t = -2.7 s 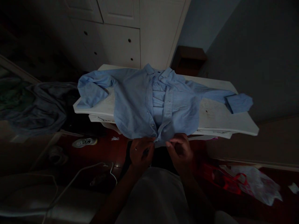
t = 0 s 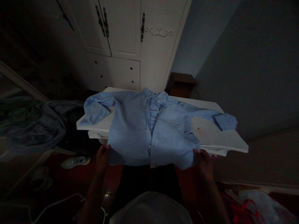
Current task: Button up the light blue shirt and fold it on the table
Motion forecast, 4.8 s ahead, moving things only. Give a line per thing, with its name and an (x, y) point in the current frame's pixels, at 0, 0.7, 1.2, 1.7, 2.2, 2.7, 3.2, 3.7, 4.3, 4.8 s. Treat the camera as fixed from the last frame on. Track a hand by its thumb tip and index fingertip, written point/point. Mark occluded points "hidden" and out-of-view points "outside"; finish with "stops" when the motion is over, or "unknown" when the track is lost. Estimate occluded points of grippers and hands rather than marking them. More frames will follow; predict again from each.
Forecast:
light blue shirt: (154, 126) (151, 123) (153, 122) (152, 121) (151, 120) (153, 122) stops
left hand: (110, 145)/(110, 149) (108, 145)/(108, 143) (140, 109)/(139, 103) (145, 103)/(144, 98) (146, 106)/(146, 104) (149, 139)/(152, 138) (151, 136)/(154, 137) (153, 135)/(155, 136) stops
right hand: (195, 151)/(195, 154) (193, 141)/(192, 139) (171, 104)/(173, 101) (169, 99)/(169, 98) (161, 117)/(154, 113) (156, 135)/(152, 137) (157, 137)/(155, 139) (158, 137)/(154, 138) stops

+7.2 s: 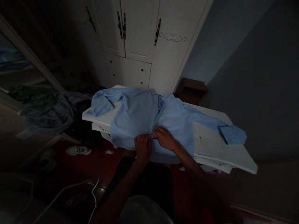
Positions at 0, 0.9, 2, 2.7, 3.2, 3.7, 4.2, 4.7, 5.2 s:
left hand: (150, 138)/(153, 136) (150, 140)/(151, 139) (149, 137)/(151, 137) (147, 135)/(149, 138) (148, 138)/(150, 139) (148, 136)/(146, 131) (147, 137)/(144, 135) (136, 135)/(134, 134) (115, 136)/(112, 137)
right hand: (154, 135)/(152, 138) (155, 137)/(151, 139) (155, 136)/(151, 137) (152, 138)/(150, 140) (152, 138)/(151, 139) (151, 139)/(151, 141) (152, 139)/(151, 142) (158, 145)/(158, 151) (183, 159)/(184, 161)

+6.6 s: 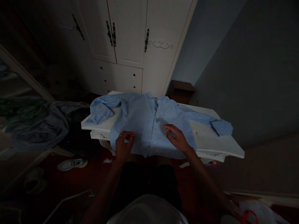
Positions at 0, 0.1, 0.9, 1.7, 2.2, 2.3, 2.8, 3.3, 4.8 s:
left hand: (134, 134)/(134, 135) (140, 132)/(141, 133) (154, 129)/(155, 130) (154, 126)/(156, 127) (157, 130)/(157, 129) (157, 131)/(157, 128) (154, 129)/(156, 128) (152, 129)/(155, 128) (153, 127)/(151, 123)
right hand: (168, 133)/(162, 128) (163, 132)/(156, 125) (158, 130)/(156, 131) (157, 128)/(154, 129) (158, 128)/(156, 129) (158, 128)/(156, 129) (158, 127)/(155, 129) (158, 127)/(155, 127) (156, 129)/(156, 130)

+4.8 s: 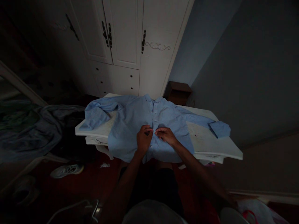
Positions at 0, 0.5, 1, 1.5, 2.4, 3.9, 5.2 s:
left hand: (151, 131)/(150, 127) (150, 132)/(150, 130) (133, 138)/(132, 129) (122, 136)/(117, 128) (135, 125)/(134, 121) (151, 121)/(151, 122) (152, 122)/(154, 121)
right hand: (155, 133)/(155, 134) (156, 132)/(155, 133) (173, 143)/(174, 132) (174, 144)/(176, 132) (176, 143)/(175, 135) (154, 123)/(153, 123) (154, 122)/(152, 122)

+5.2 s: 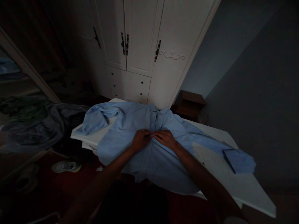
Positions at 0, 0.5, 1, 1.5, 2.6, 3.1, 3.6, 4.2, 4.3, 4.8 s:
left hand: (152, 136)/(155, 135) (150, 136)/(153, 134) (152, 137)/(153, 135) (152, 136)/(153, 135) (152, 137)/(157, 135) (153, 136)/(154, 128) (153, 137)/(153, 131) stops
right hand: (154, 136)/(153, 136) (154, 136)/(152, 134) (154, 135)/(152, 134) (154, 136)/(153, 134) (157, 136)/(154, 135) (157, 136)/(154, 133) (156, 135)/(154, 131) (159, 131)/(158, 133) (157, 133)/(155, 135) (155, 135)/(154, 136)

